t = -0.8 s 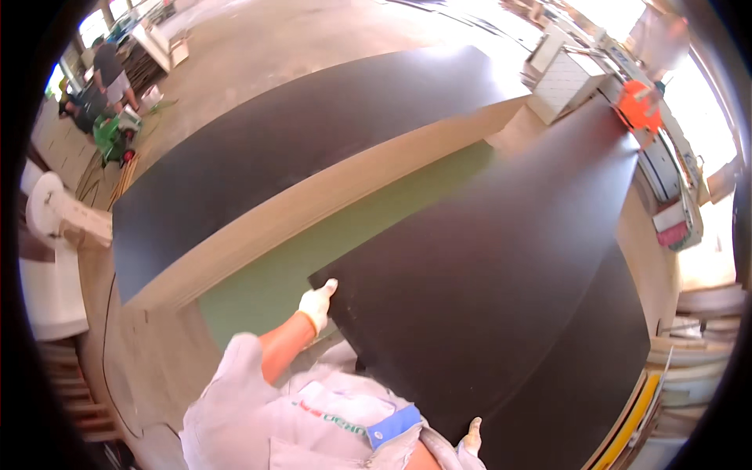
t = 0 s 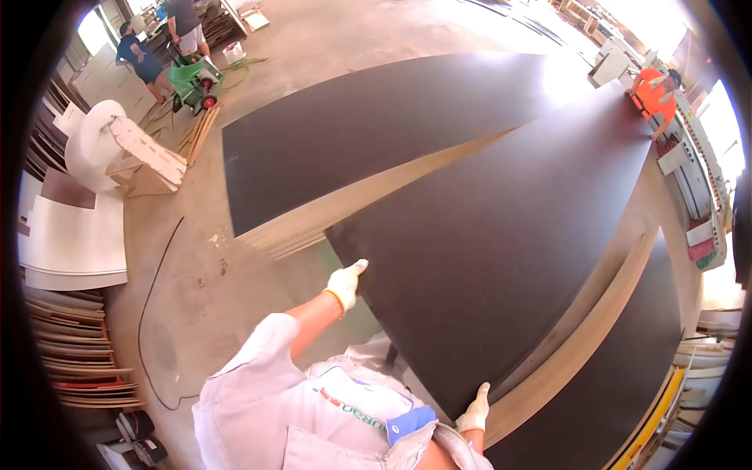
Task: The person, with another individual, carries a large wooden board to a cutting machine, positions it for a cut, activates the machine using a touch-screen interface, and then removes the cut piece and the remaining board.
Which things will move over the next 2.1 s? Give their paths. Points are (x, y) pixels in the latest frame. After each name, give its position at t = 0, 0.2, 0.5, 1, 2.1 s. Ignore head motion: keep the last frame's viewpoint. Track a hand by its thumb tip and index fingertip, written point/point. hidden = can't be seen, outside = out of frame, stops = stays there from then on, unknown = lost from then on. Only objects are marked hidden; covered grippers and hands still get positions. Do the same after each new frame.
large black laminated board: (493, 241) (454, 234) (361, 197) (295, 140) (314, 144)
left hand: (363, 258)/(365, 263) (327, 255)/(331, 262) (272, 234)/(277, 242) (231, 133)/(225, 122) (233, 160)/(238, 170)
right hand: (487, 384)/(470, 384) (443, 374)/(430, 373) (368, 323)/(360, 324) (278, 240)/(278, 251) (254, 210)/(250, 233)

